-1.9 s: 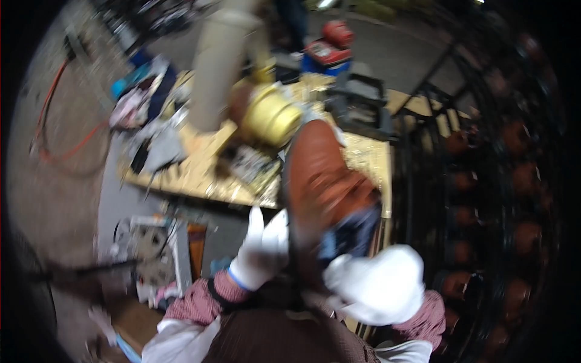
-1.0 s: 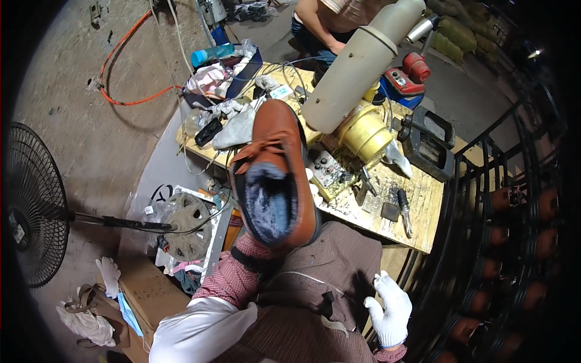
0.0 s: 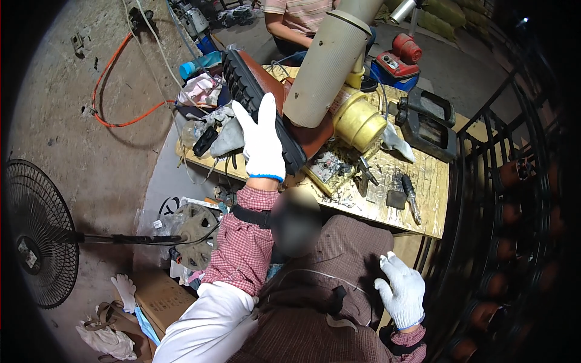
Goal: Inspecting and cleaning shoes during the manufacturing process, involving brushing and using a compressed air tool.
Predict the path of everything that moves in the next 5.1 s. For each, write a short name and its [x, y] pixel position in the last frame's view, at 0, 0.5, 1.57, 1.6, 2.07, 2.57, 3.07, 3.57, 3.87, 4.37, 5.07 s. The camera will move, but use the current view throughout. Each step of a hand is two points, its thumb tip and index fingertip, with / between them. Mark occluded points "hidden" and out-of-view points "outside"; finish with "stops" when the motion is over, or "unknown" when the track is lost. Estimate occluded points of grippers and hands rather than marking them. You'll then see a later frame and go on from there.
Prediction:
brown leather shoe: [277, 111] [267, 152] [257, 123] [255, 124] [298, 245] [488, 146] [507, 137] stops
brown leather shoe: hidden hidden hidden hidden [557, 175] [557, 175] [557, 175] [448, 209] [288, 204] [287, 173] [300, 164]
left hand: [270, 118]/[258, 94] [232, 142]/[249, 143] [219, 132]/[241, 130] [218, 132]/[241, 126] [259, 219]/[298, 211] [376, 219]/[385, 209] [336, 214]/[342, 215] [334, 229]/[357, 219] [274, 205]/[294, 199] [258, 174]/[279, 164] [272, 159]/[278, 146]
right hand: [379, 282]/[386, 260] [351, 277]/[355, 250] [318, 159]/[312, 165] [317, 165]/[311, 170] [348, 306]/[345, 265] [476, 174]/[484, 169] [524, 147]/[536, 127] [422, 296]/[432, 278] [351, 306]/[353, 278] [381, 304]/[392, 282] [373, 298]/[383, 278]

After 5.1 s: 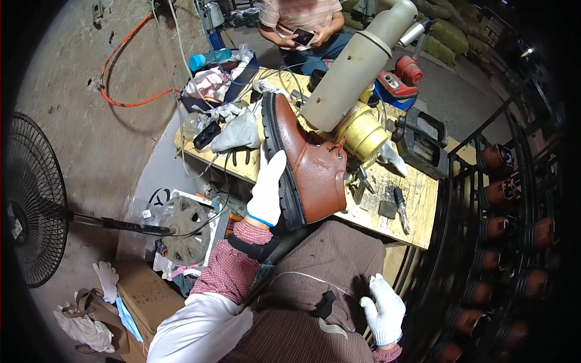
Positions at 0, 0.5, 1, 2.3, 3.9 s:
brown leather shoe: [304, 165] [282, 123] [282, 145] [264, 172] [538, 181]
left hand: [275, 158]/[280, 147] [272, 132]/[268, 109] [265, 137]/[246, 125] [257, 164]/[233, 148] [330, 236]/[344, 227]
right hand: [362, 300]/[373, 281] [377, 289]/[386, 272] [343, 217]/[334, 195] [311, 260]/[308, 256] [526, 227]/[529, 235]

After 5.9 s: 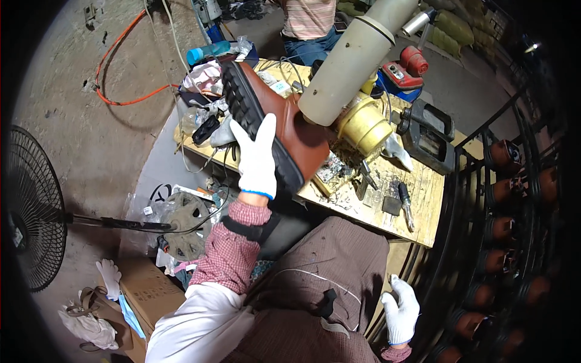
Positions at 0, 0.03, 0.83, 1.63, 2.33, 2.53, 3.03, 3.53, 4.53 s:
brown leather shoe: [277, 127] [279, 124] [287, 152] [287, 162] [555, 227] [544, 226] stops
brown leather shoe: hidden hidden hidden hidden hidden hidden [459, 297] [301, 177] [304, 164]
left hand: [264, 143]/[265, 120] [268, 134]/[260, 113] [279, 150]/[251, 141] [253, 151]/[260, 143] [364, 241]/[377, 235] [340, 254]/[355, 242] [339, 241]/[362, 236] [281, 186]/[299, 180] [271, 149]/[286, 143]
right hand: [386, 298]/[395, 282] [387, 296]/[395, 279] [311, 236]/[305, 230] [345, 261]/[355, 227] [539, 237]/[540, 237] unknown

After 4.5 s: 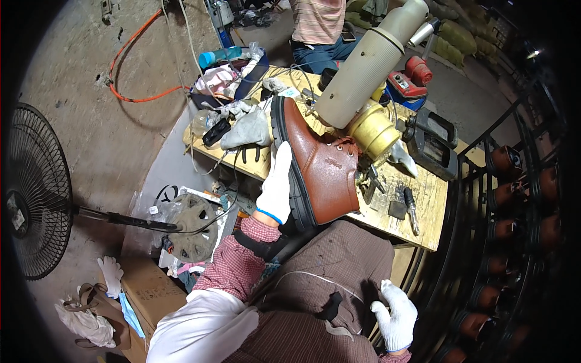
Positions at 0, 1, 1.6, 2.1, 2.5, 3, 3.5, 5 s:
brown leather shoe: [315, 168] [301, 143] [298, 132] [296, 145] [280, 164] [375, 247] hidden hidden
small dark-tipped brush: [410, 210] [410, 210] [410, 210] [410, 210] [410, 210] [410, 210] [410, 210] [432, 202]
left hand: [283, 153]/[297, 148] [281, 162]/[281, 141] [281, 113]/[263, 115] [280, 161]/[271, 140] [244, 148]/[262, 142] [328, 213]/[363, 217] [376, 251]/[388, 243] [299, 151]/[320, 150]
right hand: [375, 306]/[385, 287] [314, 218]/[309, 204] [373, 293]/[375, 282] [314, 211]/[302, 194] [364, 305]/[365, 298] [347, 323]/[361, 297] unknown

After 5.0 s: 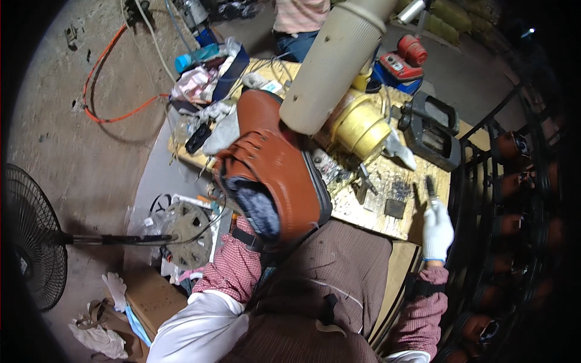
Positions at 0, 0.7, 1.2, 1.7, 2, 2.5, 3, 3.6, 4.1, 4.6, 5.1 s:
brown leather shoe: [272, 172] [269, 207] [263, 208] [261, 210] [272, 213] [265, 212] [270, 206] [287, 155] [272, 117] [266, 149] [264, 128]
small dark-tipped brush: [432, 195] [309, 262] [313, 278] [308, 275] [304, 262] [313, 276] [419, 203] [410, 207] stops
left hand: [278, 154]/[302, 149] [273, 206]/[301, 201] [271, 215]/[294, 201] [272, 205]/[289, 201] [277, 212]/[296, 201] [283, 217]/[300, 204] [274, 199]/[262, 173] [265, 168]/[270, 143] [262, 118]/[249, 100] [250, 138]/[235, 132] [250, 118]/[231, 117]
right hand: [430, 210]/[431, 201] [321, 287]/[316, 287] [322, 293]/[314, 299] [323, 294]/[316, 296] [316, 287]/[308, 295] [322, 293]/[315, 300] [416, 221]/[418, 220] [403, 284]/[417, 269] [394, 287]/[406, 272] [312, 219]/[300, 199] [354, 290]/[353, 283]

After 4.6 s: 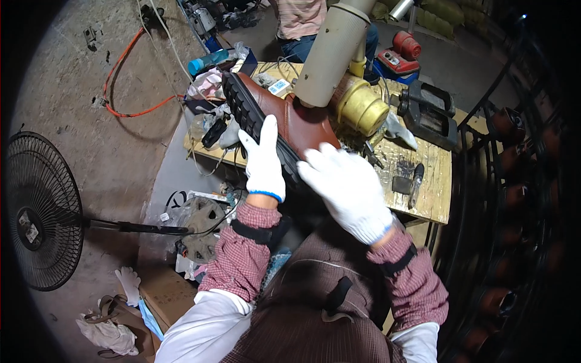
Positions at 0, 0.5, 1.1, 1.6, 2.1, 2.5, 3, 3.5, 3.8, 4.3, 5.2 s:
brown leather shoe: [283, 125] [281, 114] [352, 231] hidden hidden hidden hidden hidden hidden hidden hidden
brown leather shoe: hidden hidden hidden hidden hidden [314, 205] [304, 153] [303, 168] [308, 148] [285, 99] [285, 140]
left hand: [267, 123]/[252, 122] [266, 107]/[247, 111] [299, 197]/[337, 197] [368, 217]/[390, 216] [356, 238]/[374, 229] [298, 208]/[318, 200] [291, 148]/[307, 141] [260, 159]/[295, 153] [273, 139]/[290, 133] [271, 85]/[247, 89] [250, 123]/[252, 126]
right hand: [326, 189]/[313, 169] [369, 267]/[368, 261] [339, 313]/[348, 283] unknown

